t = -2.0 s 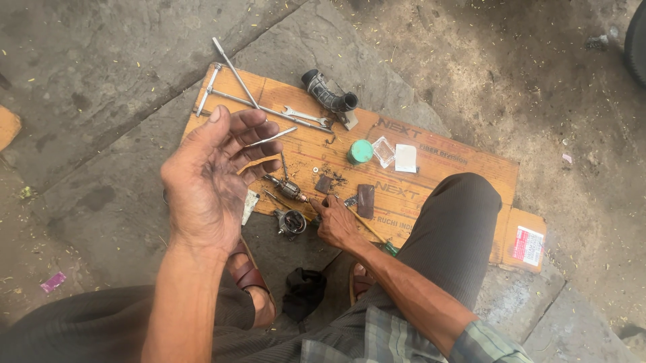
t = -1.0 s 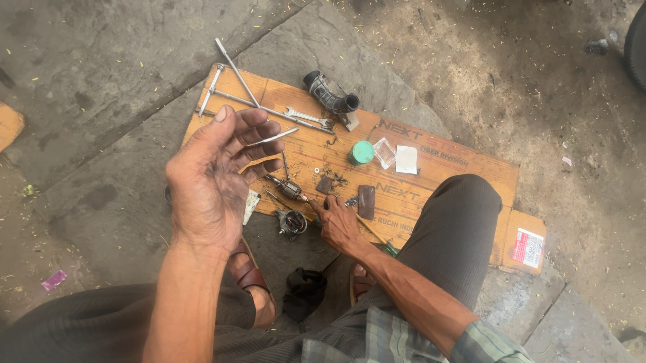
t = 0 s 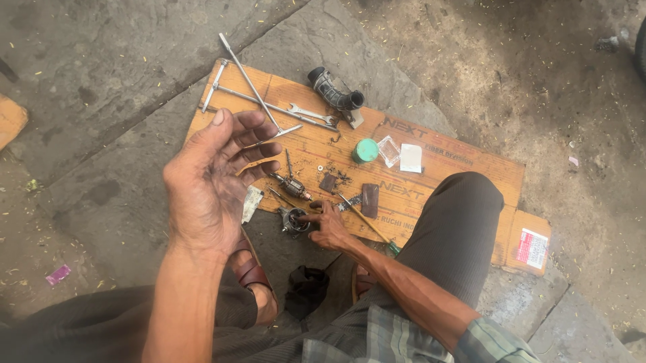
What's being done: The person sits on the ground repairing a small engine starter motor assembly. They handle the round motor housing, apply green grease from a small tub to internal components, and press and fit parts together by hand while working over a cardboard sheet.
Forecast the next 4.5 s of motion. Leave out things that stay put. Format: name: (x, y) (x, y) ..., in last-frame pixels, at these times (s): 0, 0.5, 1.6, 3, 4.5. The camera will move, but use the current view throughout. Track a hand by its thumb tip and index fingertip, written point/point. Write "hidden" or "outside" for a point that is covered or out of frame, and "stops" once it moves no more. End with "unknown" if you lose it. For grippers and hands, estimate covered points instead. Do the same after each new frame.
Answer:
round metal starter motor housing: (296, 220) (296, 220) (296, 220) (292, 218) (347, 145)
black cloth rag: (307, 288) (307, 288) (300, 295) (322, 252) (322, 252)
left hand: (217, 118)/(257, 119) (213, 123)/(253, 122) (220, 125)/(257, 125) (289, 232)/(262, 215) (338, 184)/(307, 127)
right hand: (319, 238)/(299, 221) (307, 238)/(299, 220) (309, 294)/(296, 278) (338, 178)/(341, 178) (374, 169)/(380, 137)

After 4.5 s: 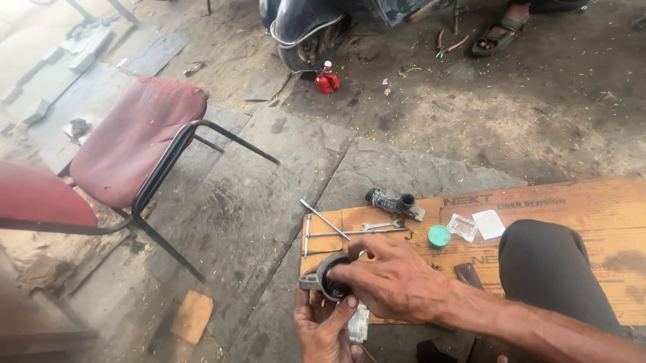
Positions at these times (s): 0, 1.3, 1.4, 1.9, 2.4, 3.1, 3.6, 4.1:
round metal starter motor housing: (334, 276) (334, 277) (334, 277) (338, 276) (357, 277) stops
left hand: (353, 297)/(326, 268) (355, 298)/(322, 275) (355, 298)/(322, 275) (362, 297)/(327, 279) (368, 298)/(347, 284) (356, 296)/(346, 276) (363, 293)/(349, 278) (361, 294)/(350, 278)
right hand: (352, 285)/(334, 271) (353, 289)/(336, 276) (354, 292)/(337, 280) (360, 272)/(356, 255) (374, 264)/(377, 253) (377, 295)/(371, 281) (367, 294)/(365, 282) (368, 287)/(363, 272)

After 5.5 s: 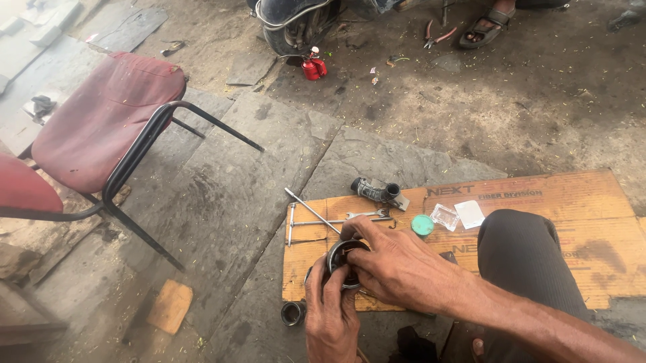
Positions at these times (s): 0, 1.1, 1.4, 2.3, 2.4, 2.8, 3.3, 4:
right hand: (357, 271)/(357, 259) (366, 274)/(357, 266) (367, 276)/(359, 267) (378, 290)/(355, 265) (376, 290)/(354, 266) (372, 291)/(351, 267) (376, 292)/(357, 274) (375, 290)/(357, 272)

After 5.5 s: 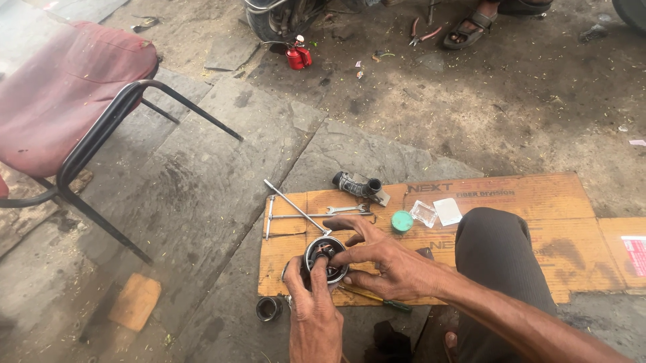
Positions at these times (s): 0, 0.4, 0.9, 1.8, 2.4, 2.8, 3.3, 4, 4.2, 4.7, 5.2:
left hand: (325, 291)/(320, 258) (327, 296)/(323, 256) (330, 298)/(325, 258) (330, 297)/(333, 254) (326, 303)/(327, 255) (325, 301)/(324, 257) (327, 302)/(325, 259) (330, 306)/(328, 259) (330, 306)/(327, 263) (322, 282)/(316, 252) (318, 289)/(308, 258)
right hand: (347, 287)/(327, 269) (357, 287)/(336, 270) (353, 288)/(335, 257) (355, 288)/(342, 268) (345, 285)/(335, 272) (343, 282)/(333, 272) (344, 284)/(334, 272) (341, 274)/(340, 269) (340, 275)/(339, 269) (349, 282)/(327, 252) (342, 298)/(322, 266)

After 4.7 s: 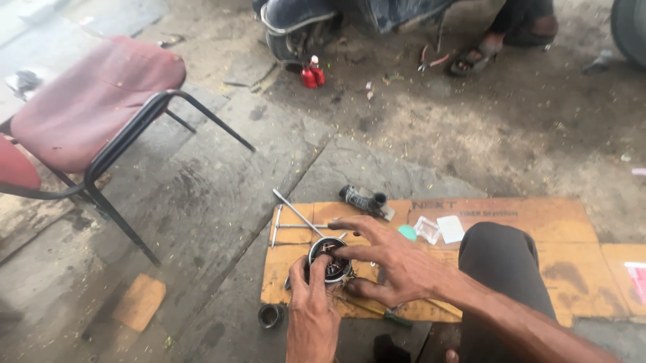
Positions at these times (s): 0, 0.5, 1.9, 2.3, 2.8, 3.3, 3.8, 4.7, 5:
round metal starter motor housing: (330, 259) (330, 256) (328, 269) (332, 270) (337, 272) stops
left hand: (328, 285)/(325, 254) (328, 287)/(322, 254) (320, 298)/(323, 265) (325, 294)/(328, 271) (327, 297)/(331, 271) (326, 295)/(331, 266) (327, 294)/(328, 267) (336, 296)/(334, 272) (333, 293)/(335, 274)
right hand: (356, 284)/(337, 254) (352, 294)/(335, 262) (345, 294)/(329, 272) (348, 293)/(332, 273) (354, 297)/(337, 276) (355, 297)/(339, 277) (355, 296)/(338, 277) (353, 276)/(345, 267) (352, 276)/(346, 267)

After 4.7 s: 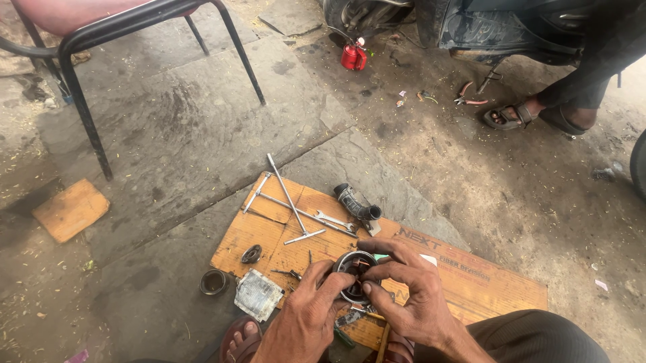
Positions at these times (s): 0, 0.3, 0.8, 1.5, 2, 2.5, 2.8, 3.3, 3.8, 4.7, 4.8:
round metal starter motor housing: (356, 276) (356, 277) (356, 277) (358, 276) (357, 276) (358, 277) (360, 277) (356, 281) (358, 290) stops
left hand: (340, 303)/(349, 278) (338, 298)/(348, 279) (336, 299)/(346, 280) (338, 301)/(349, 277) (341, 298)/(348, 281) (337, 303)/(351, 277) (343, 300)/(335, 248) (329, 275)/(340, 261) (337, 281)/(349, 269) stops
right hand: (369, 290)/(365, 278) (368, 290)/(365, 278) (369, 296)/(363, 276) (366, 310)/(363, 273) (358, 312)/(362, 272) (352, 311)/(360, 272) (355, 313)/(363, 273) (372, 292)/(365, 283) (372, 301)/(368, 289) (368, 300)/(364, 286) (365, 299)/(363, 285)

